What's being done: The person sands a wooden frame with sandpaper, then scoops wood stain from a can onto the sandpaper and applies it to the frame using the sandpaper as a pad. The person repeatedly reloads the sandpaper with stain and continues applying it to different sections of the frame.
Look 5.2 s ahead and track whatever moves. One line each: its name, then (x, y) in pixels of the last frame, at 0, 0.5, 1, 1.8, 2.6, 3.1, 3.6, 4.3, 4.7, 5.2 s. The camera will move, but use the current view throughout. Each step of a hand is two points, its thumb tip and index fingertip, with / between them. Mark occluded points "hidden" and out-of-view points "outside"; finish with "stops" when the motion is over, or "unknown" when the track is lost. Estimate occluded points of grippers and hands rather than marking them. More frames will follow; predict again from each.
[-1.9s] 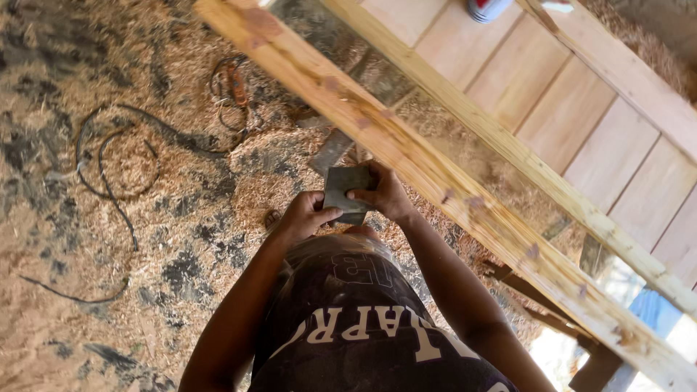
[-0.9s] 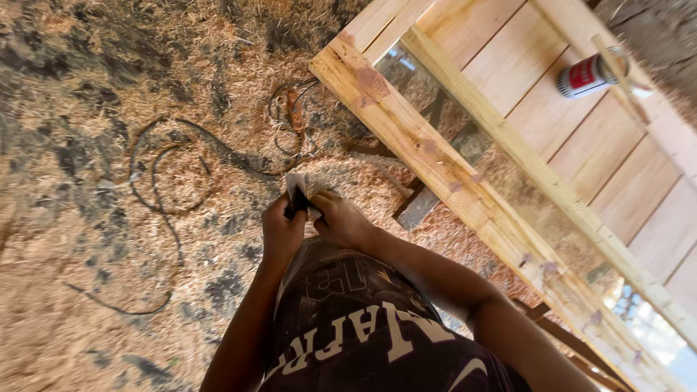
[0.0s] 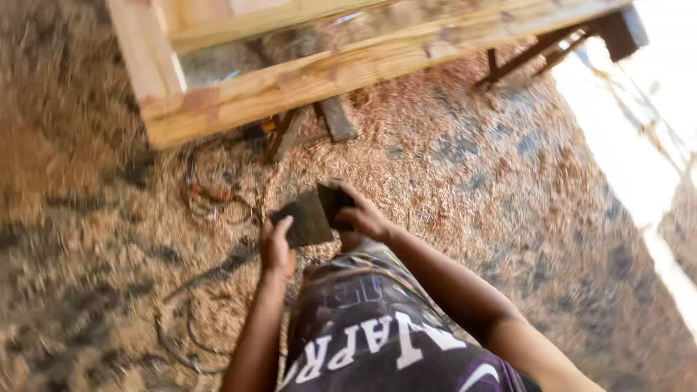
larger square metal scraper: (304, 220) (376, 241) (495, 284) (566, 314) (552, 302) (591, 248) (651, 181) (603, 114) (584, 124) (568, 122)
smaller square metal scraper: (335, 205) (435, 254) (525, 316) (547, 319) (614, 319) (635, 240) (657, 193) (605, 151) (587, 145) (574, 134)
left hand: (290, 217)/(290, 211) (366, 232)/(365, 228) (495, 279)/(490, 274) (562, 330)/(556, 314) (554, 289)/(551, 285) (592, 240)/(592, 244) (655, 169)/(652, 168) (603, 107)/(597, 106) (582, 120)/(579, 119) (565, 118)/(562, 118)
right hand: (342, 213)/(337, 184) (433, 267)/(424, 248) (532, 329)/(531, 316) (545, 323)/(546, 304) (609, 327)/(617, 306) (631, 249)/(635, 237) (668, 186)/(655, 186) (607, 145)/(600, 149) (588, 141)/(583, 143) (575, 131)/(570, 131)

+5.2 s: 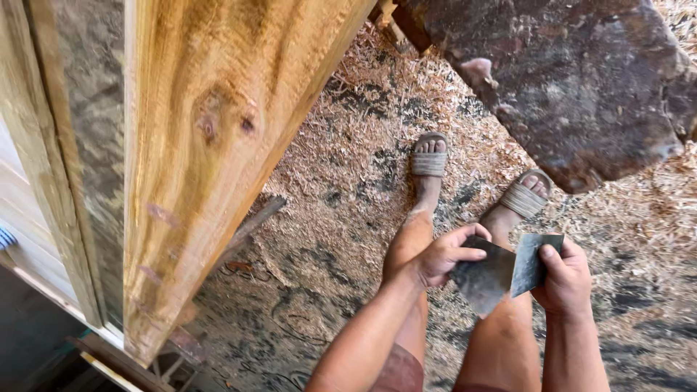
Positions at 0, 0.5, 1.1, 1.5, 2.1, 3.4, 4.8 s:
larger square metal scraper: (481, 274) (468, 255) (441, 252) (442, 251) (456, 252) (424, 241) (377, 354)
smaller square metal scraper: (535, 262) (505, 256) (475, 253) (473, 251) (489, 253) (443, 243) (403, 359)
left hand: (483, 253)/(487, 240) (450, 249)/(442, 205) outside outside outside (244, 41)/(267, 37) (380, 376)/(396, 352)
right hand: (548, 246)/(538, 241) (511, 244)/(514, 239) (478, 243)/(480, 242) (476, 240)/(477, 239) (495, 239)/(495, 238) (447, 232)/(444, 227) (394, 345)/(392, 330)

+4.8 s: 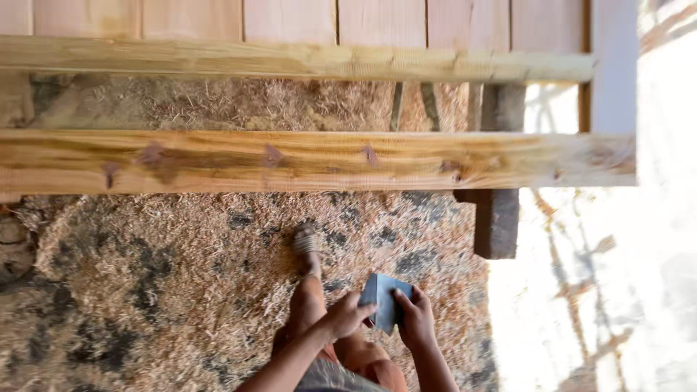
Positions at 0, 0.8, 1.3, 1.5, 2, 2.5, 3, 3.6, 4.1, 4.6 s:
larger square metal scraper: (369, 298) (273, 226) (162, 274) (170, 286) (161, 299) (54, 353) (46, 368) outside outside outside
smaller square metal scraper: (391, 302) (309, 196) (221, 188) (222, 233) (198, 236) (107, 325) (104, 296) (52, 353) outside outside
left hand: (377, 305)/(377, 303) (273, 237)/(279, 239) (136, 300)/(176, 288) (158, 301)/(192, 298) (163, 320)/(159, 306) (64, 366)/(52, 358) outside/(51, 370) outside outside outside
right hand: (397, 290)/(393, 285) (308, 189)/(306, 185) (208, 169)/(212, 166) (211, 218)/(208, 214) (187, 230)/(183, 228) (85, 319)/(91, 305) (99, 282)/(90, 277) (49, 348)/(59, 342) outside outside

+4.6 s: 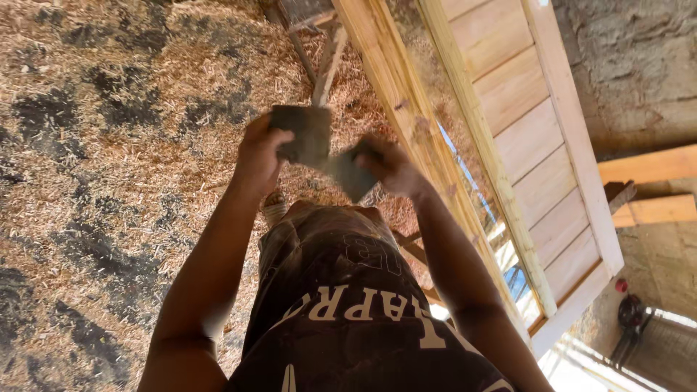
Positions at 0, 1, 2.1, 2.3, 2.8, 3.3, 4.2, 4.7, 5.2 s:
larger square metal scraper: (301, 135) outside outside outside outside outside outside outside outside
smaller square metal scraper: (355, 171) outside outside outside outside outside outside outside outside
left hand: (288, 134)/(294, 125) outside outside outside outside outside outside outside outside
right hand: (360, 158)/(362, 153) outside outside outside outside outside outside outside outside

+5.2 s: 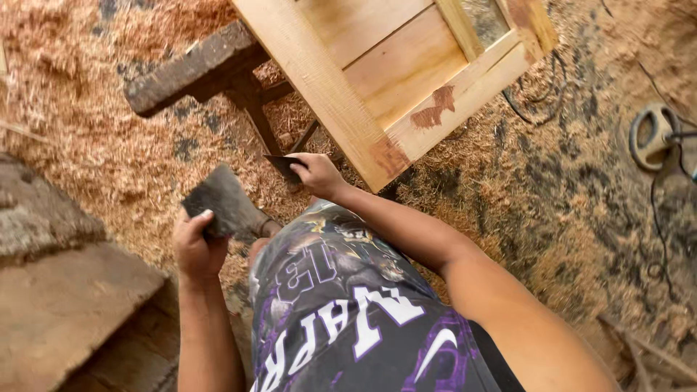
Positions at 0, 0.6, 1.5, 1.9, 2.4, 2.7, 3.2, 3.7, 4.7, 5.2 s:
larger square metal scraper: (220, 203) (237, 114) outside outside outside outside outside outside outside outside
smaller square metal scraper: (285, 167) (320, 146) outside outside outside outside outside outside outside outside
left hand: (211, 215)/(214, 197) (219, 124)/(228, 110) outside outside outside outside outside outside outside outside
right hand: (288, 165)/(280, 156) (322, 137)/(322, 138) outside outside outside outside outside outside outside outside

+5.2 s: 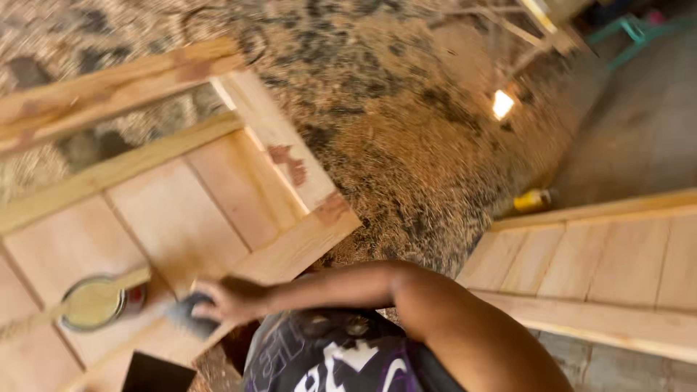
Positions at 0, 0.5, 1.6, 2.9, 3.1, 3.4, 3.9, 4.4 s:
larger square metal scraper: (156, 373) hidden outside outside outside outside outside outside
smaller square metal scraper: (192, 315) hidden outside outside outside outside outside (200, 330)
left hand: (117, 341)/(97, 341) (127, 351)/(103, 347) outside outside outside outside outside outside
right hand: (190, 315)/(190, 297) (137, 391)/(130, 383) outside outside outside outside outside (196, 307)/(196, 302)

